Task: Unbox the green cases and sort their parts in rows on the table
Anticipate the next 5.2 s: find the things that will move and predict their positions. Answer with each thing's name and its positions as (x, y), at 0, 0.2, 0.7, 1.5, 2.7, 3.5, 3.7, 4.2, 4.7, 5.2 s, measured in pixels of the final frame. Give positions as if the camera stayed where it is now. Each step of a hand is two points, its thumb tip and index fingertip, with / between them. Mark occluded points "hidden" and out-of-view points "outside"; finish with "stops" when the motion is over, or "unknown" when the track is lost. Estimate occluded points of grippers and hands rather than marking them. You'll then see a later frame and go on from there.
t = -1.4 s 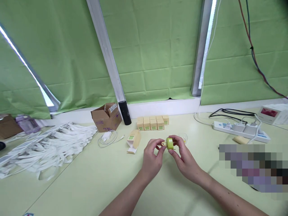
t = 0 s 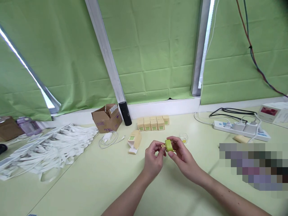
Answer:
green case lid: (169, 146) (170, 144) (169, 144) (169, 148) (168, 146) (147, 133) (146, 133) (147, 134) (148, 132) (148, 140)
small yellow loop insert: (163, 146) (166, 146) (168, 144) (169, 147) (168, 146) (164, 143) (164, 142) stops
left hand: (166, 147)/(165, 148) (168, 149)/(166, 146) (168, 149)/(166, 138) (167, 152)/(170, 143) (164, 148)/(166, 140) (149, 136)/(146, 134) (149, 135)/(147, 137) (147, 135)/(150, 137) (148, 135)/(150, 137) (147, 143)/(150, 146)
right hand: (170, 150)/(168, 140) (171, 147)/(169, 138) (173, 149)/(170, 140) (175, 147)/(168, 149) (175, 148)/(171, 150) (166, 140)/(164, 143) (165, 140)/(163, 142) (174, 153)/(172, 155) stops

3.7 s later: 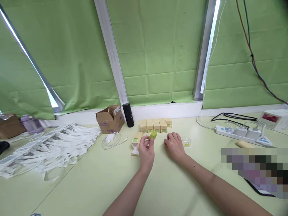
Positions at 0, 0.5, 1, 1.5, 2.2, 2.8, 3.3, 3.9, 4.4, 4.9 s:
green case lid: (153, 135) (154, 136) (154, 135) (153, 142) stops
tan product box with green label: (169, 123) (169, 123) (169, 123) (169, 123) (169, 123) (169, 123) (169, 123) (169, 123) (170, 123) (176, 116)
left hand: (154, 137)/(151, 139) (152, 137)/(154, 140) (153, 137)/(154, 139) (150, 145)/(153, 149) (150, 145)/(153, 146) (155, 144)/(157, 145) (165, 131)/(166, 128) (171, 127)/(169, 121) (170, 127)/(172, 120) (175, 119)/(174, 113)
right hand: (168, 143)/(166, 145) (177, 156)/(175, 158) (177, 157)/(175, 159) (177, 157)/(175, 159) (177, 157)/(174, 158) (176, 157)/(174, 158) (176, 157)/(173, 158) (175, 156)/(173, 157) (174, 157)/(172, 156) (176, 154)/(174, 153)

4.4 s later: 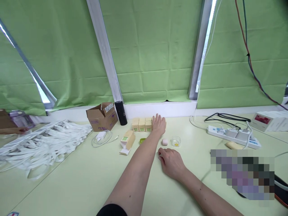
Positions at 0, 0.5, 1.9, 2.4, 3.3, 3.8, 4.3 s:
tan product box with green label: (162, 122) (166, 116) (157, 154) (156, 152) (154, 147) (154, 143) (154, 147)
left hand: (162, 127)/(164, 120) (166, 120)/(165, 113) (148, 162)/(150, 145) (154, 162)/(150, 143) (152, 154)/(150, 145) (151, 148)/(157, 146) (150, 152)/(157, 149)
right hand: (162, 157)/(161, 157) (165, 155)/(163, 153) (165, 158)/(162, 153) (163, 159)/(163, 153) (162, 139)/(161, 135) (161, 152)/(162, 136) (161, 155)/(160, 141)

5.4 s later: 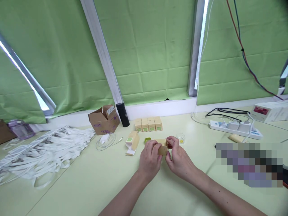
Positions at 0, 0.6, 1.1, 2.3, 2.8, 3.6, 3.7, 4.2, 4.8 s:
tan product box with green label: (162, 147) (162, 147) (155, 146) (159, 145) (159, 144) (160, 146) (160, 146) (157, 143) (158, 142)
green-lidded clear case: hidden hidden hidden hidden (159, 143) (163, 143) (163, 143) (166, 142) (170, 140)
left hand: (157, 154)/(161, 147) (157, 155)/(161, 146) (157, 150)/(154, 141) (157, 150)/(158, 141) (157, 150)/(159, 136) (159, 152)/(165, 139) (158, 152)/(165, 139) (156, 149)/(161, 137) (154, 149)/(157, 135)
right hand: (169, 153)/(166, 140) (169, 151)/(167, 139) (174, 143)/(175, 133) (168, 148)/(163, 141) (169, 146)/(164, 140) (166, 145)/(167, 149) (166, 144)/(167, 148) (170, 137)/(171, 141) (174, 132)/(175, 137)

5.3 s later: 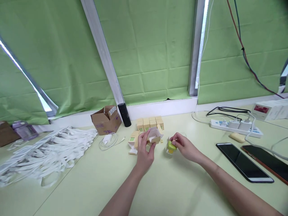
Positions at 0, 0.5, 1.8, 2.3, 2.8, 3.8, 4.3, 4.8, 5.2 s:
tan product box with green label: (153, 136) (152, 134) (164, 136) (165, 137) (165, 138) (166, 140) (166, 138) (166, 139) (170, 141)
green-lidded clear case: (171, 147) (168, 155) stops
left hand: (153, 142)/(149, 131) (147, 135)/(148, 132) (164, 150)/(158, 132) (163, 148)/(159, 132) (164, 148)/(161, 132) (157, 144)/(160, 137) (160, 143)/(159, 138) (169, 152)/(161, 137) (169, 151)/(166, 141)
right hand: (172, 140)/(174, 143) (166, 148)/(165, 148) (169, 137)/(167, 138) (168, 140)/(165, 138) (167, 143)/(166, 138) (170, 138)/(167, 137) (169, 140)/(165, 140) (171, 138)/(165, 139) (173, 138)/(168, 135)

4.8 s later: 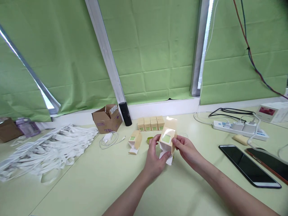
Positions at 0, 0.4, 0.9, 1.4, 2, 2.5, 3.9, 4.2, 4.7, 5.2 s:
tan product box with green label: (167, 139) (171, 141) (167, 137) (159, 141) (124, 127) (124, 138) (130, 137) (130, 136) (131, 139) (131, 139)
green-lidded clear case: (169, 157) (169, 157) (169, 157) (169, 157) (169, 157) (169, 157) (169, 157) (169, 157) (169, 156) (165, 143)
open tan product box: (135, 142) (135, 142) (135, 142) (135, 142) (135, 142) (135, 142) (140, 139) stops
left hand: (169, 152)/(162, 136) (169, 151)/(167, 141) (164, 143)/(162, 141) (147, 142)/(154, 143) (124, 131)/(123, 134) (123, 140)/(121, 143) (146, 147)/(145, 137) (145, 146)/(143, 137) (168, 163)/(170, 146) (169, 149)/(165, 139)
right hand: (172, 138)/(165, 139) (175, 138)/(169, 135) (172, 139)/(168, 135) (175, 135)/(175, 138) (173, 138)/(173, 140) (173, 138)/(173, 141) (173, 138)/(172, 141) (172, 138)/(172, 141) (173, 138)/(174, 143) (175, 140)/(174, 145)

